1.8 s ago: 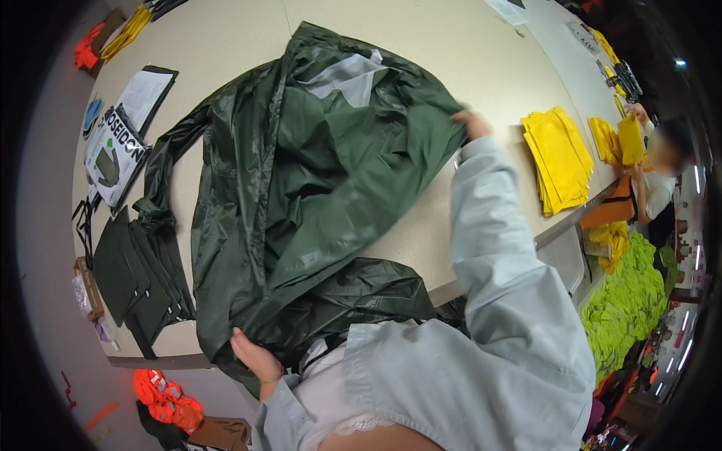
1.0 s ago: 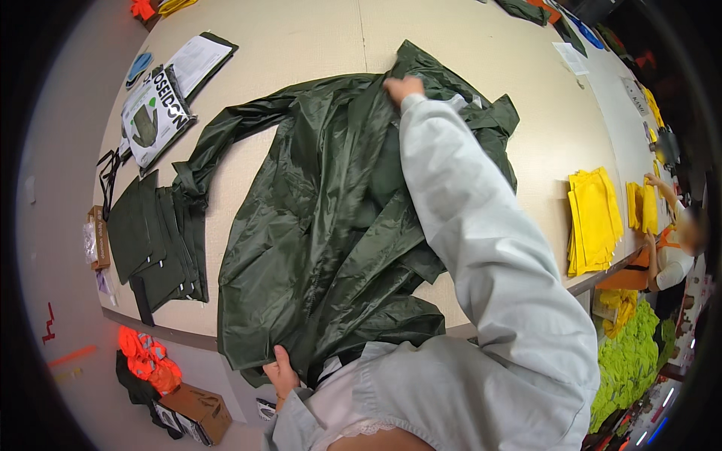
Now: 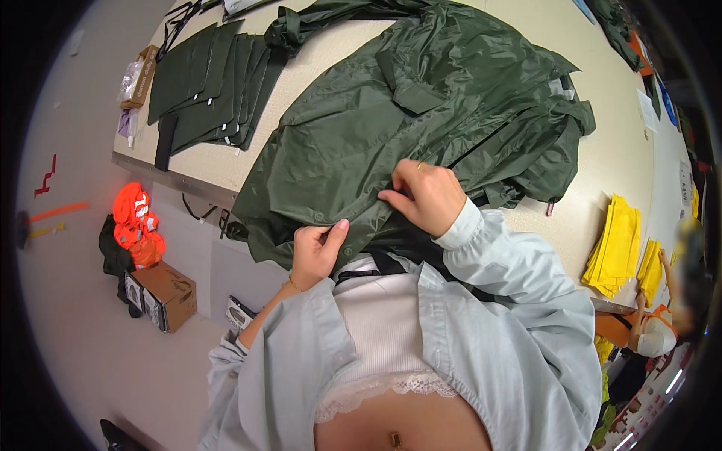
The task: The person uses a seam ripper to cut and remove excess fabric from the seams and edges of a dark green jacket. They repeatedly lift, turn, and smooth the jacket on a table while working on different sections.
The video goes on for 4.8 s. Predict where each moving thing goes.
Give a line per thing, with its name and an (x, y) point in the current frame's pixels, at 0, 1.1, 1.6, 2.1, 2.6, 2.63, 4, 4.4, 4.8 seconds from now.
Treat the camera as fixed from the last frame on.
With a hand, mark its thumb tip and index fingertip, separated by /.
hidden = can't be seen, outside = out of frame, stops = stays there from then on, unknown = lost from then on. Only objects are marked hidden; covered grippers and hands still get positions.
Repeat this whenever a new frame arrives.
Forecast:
dark green rain jacket: (412, 130) (433, 126) (440, 128) (439, 128) (439, 129) (441, 129) (509, 72) (509, 68) (505, 68)
left hand: (343, 222)/(341, 233) (279, 230)/(279, 227) (268, 229)/(267, 231) (265, 224)/(264, 230) (263, 223)/(261, 237) (262, 223)/(260, 237) (557, 117)/(567, 109) (557, 117)/(559, 111) (564, 133)/(560, 117)
right hand: (383, 194)/(405, 188) (524, 112)/(524, 109) (527, 127)/(523, 112) (508, 125)/(516, 126) (515, 134)/(521, 131) (523, 131)/(528, 129) (595, 103)/(593, 133) (585, 128)/(587, 122) (580, 136)/(590, 129)

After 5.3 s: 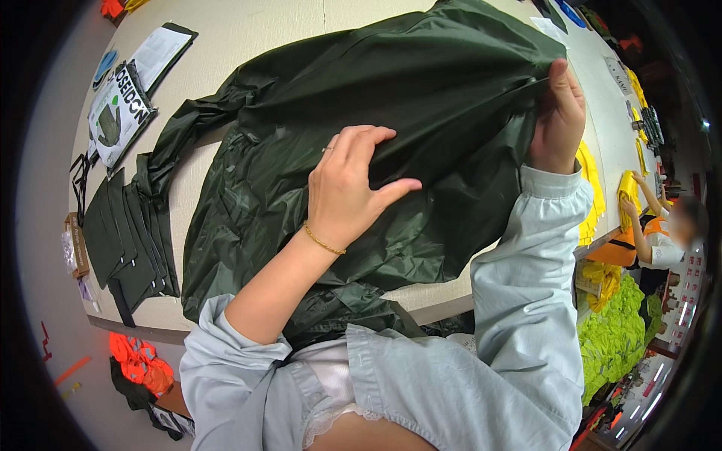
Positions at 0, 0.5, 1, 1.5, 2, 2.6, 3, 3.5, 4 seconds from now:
dark green rain jacket: (378, 158) (372, 190) (362, 198) (359, 218) (379, 230) (339, 197) (330, 213) (329, 214) (323, 212)
left hand: (411, 184)/(384, 136) (394, 178)/(375, 155) (387, 151)/(389, 166) (391, 160)/(386, 169) (395, 168)/(385, 175) (318, 195)/(313, 183) (320, 189)/(325, 190) (324, 198)/(327, 190) (312, 205)/(308, 175)
right hand: (564, 62)/(537, 52) (559, 60)/(535, 48) (489, 57)/(495, 64) (413, 170)/(422, 165) (416, 168)/(426, 166) (442, 104)/(444, 96) (353, 201)/(351, 190) (353, 191)/(359, 187) (356, 176)/(362, 172)

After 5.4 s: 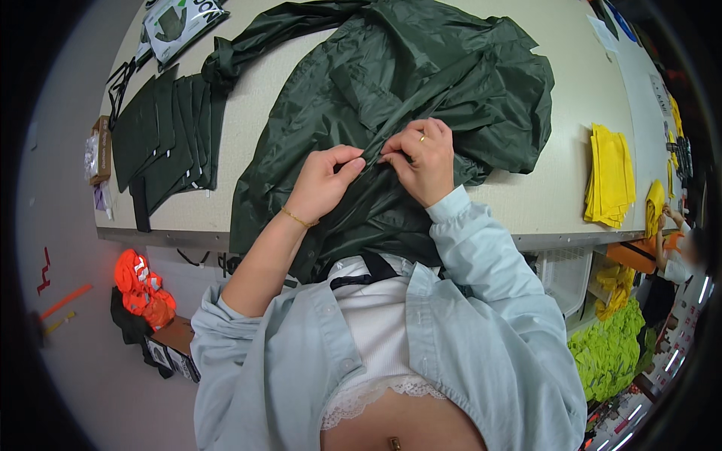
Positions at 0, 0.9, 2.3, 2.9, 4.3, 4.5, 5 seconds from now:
dark green rain jacket: (389, 118) (366, 135) (390, 130) (426, 87) (399, 70) (402, 90) (411, 120)
left hand: (362, 164)/(363, 155) (285, 217)/(276, 199) (310, 263)/(306, 232) (357, 11)/outside (266, 202)/(248, 172) (243, 195)/(227, 166) (300, 218)/(300, 195)
right hand: (388, 154)/(394, 152) (312, 214)/(323, 220) (345, 228)/(362, 233) (524, 112)/(537, 101) (490, 211)/(491, 191) (552, 218)/(549, 207) (451, 232)/(469, 206)

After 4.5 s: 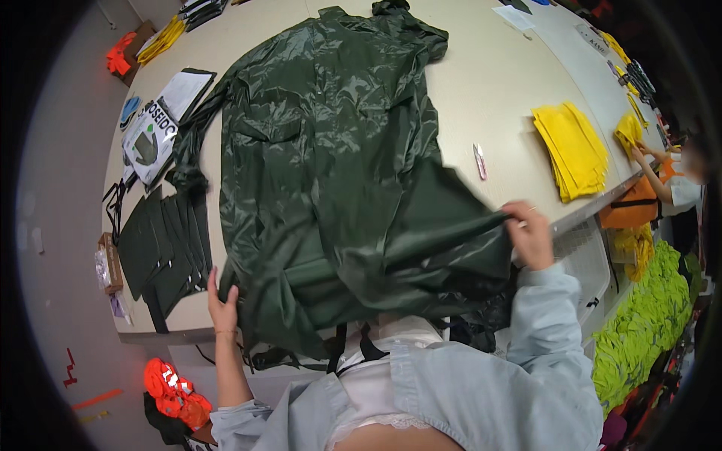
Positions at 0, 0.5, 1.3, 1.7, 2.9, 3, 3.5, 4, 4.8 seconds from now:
dark green rain jacket: (327, 169) (346, 191) (348, 189) (345, 191) (371, 149) (368, 146) (370, 149) (358, 162) (366, 161)
pink-handled thread snips: (479, 161) (479, 161) (479, 161) (479, 161) (481, 154) (481, 153) (445, 147) (451, 128) (417, 200)
left hand: (236, 288)/(218, 267) (284, 298)/(278, 279) (303, 302)/(278, 288) (266, 330)/(260, 327) (388, 173)/(393, 158) (389, 168)/(394, 156) (377, 142)/(371, 139) (381, 136)/(385, 136) (380, 136)/(386, 137)
right hand: (509, 222)/(502, 213) (422, 275)/(428, 245) (367, 297)/(373, 276) (415, 302)/(408, 294) (482, 162)/(489, 157) (479, 166)/(488, 157) (448, 153)/(450, 137) (446, 134)/(456, 135) (419, 215)/(411, 212)

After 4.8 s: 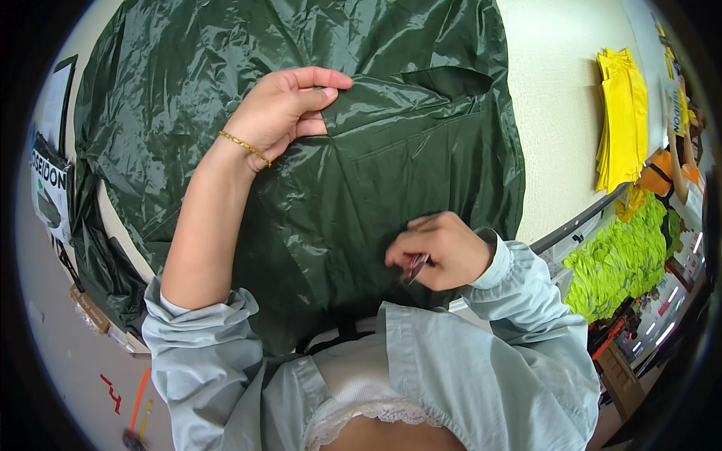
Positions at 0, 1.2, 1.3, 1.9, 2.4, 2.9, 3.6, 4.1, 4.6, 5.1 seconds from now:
dark green rain jacket: (310, 152) (313, 166) (314, 168) (312, 165) (326, 132) (357, 133) (368, 127) (382, 114) (352, 120) (281, 168)
pink-handled thread snips: (414, 268) (397, 200) (397, 201) (388, 200) (541, 92) (551, 92) (538, 108) (559, 100) (560, 100) (272, 320)
left hand: (334, 92)/(346, 86) (340, 182)/(341, 176) (340, 181)/(342, 175) (333, 170)/(331, 171) (388, 121)/(382, 87) (358, 90)/(360, 76) (370, 97)/(412, 78) (455, 110)/(462, 82) (371, 238)/(396, 184) (177, 260)/(151, 236)
right hand: (413, 258)/(399, 256) (399, 195)/(386, 171) (401, 194)/(385, 172) (396, 190)/(384, 174) (488, 84)/(479, 63) (491, 87)/(507, 80) (477, 105)/(478, 99) (491, 99)/(489, 98) (494, 99)/(484, 86) (310, 240)/(276, 223)

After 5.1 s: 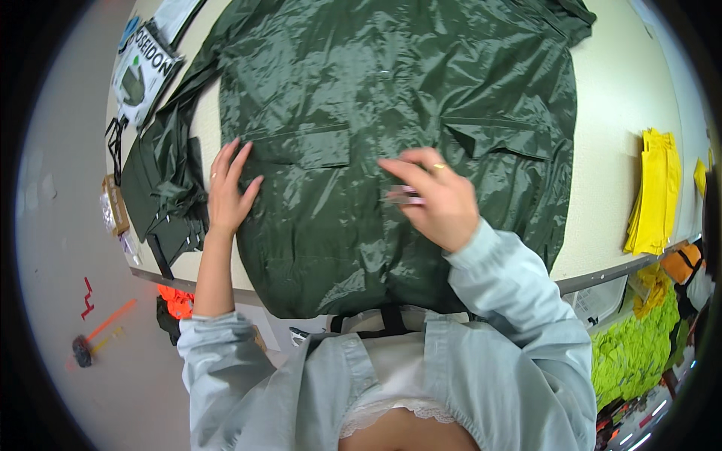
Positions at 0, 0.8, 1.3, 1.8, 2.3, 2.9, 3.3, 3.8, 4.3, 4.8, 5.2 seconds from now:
dark green rain jacket: (389, 141) (333, 160) (279, 157) (274, 149) (286, 142) (345, 139) (224, 174) (201, 228) (201, 246) (207, 264) (244, 231)
pink-handled thread snips: (404, 196) (397, 92) (251, 150) (246, 142) (249, 171) (334, 192) (248, 247) (208, 252) (252, 300) (247, 294) (330, 222)
left hand: (257, 178)/(248, 144) (252, 113)/(253, 115) (254, 108)/(245, 113) (253, 106)/(242, 112) (249, 107)/(243, 111) (193, 215)/(166, 177) (146, 209)/(154, 204) (115, 189)/(158, 204) (157, 277)/(167, 243) (146, 285)/(167, 250) (186, 303)/(179, 245)
right hand: (408, 192)/(394, 162) (370, 96)/(384, 90) (270, 159)/(245, 137) (269, 157)/(240, 134) (272, 179)/(244, 157) (347, 199)/(329, 176) (232, 239)/(224, 203) (189, 241)/(196, 244) (238, 294)/(231, 285) (234, 285)/(208, 254) (309, 220)/(291, 212)

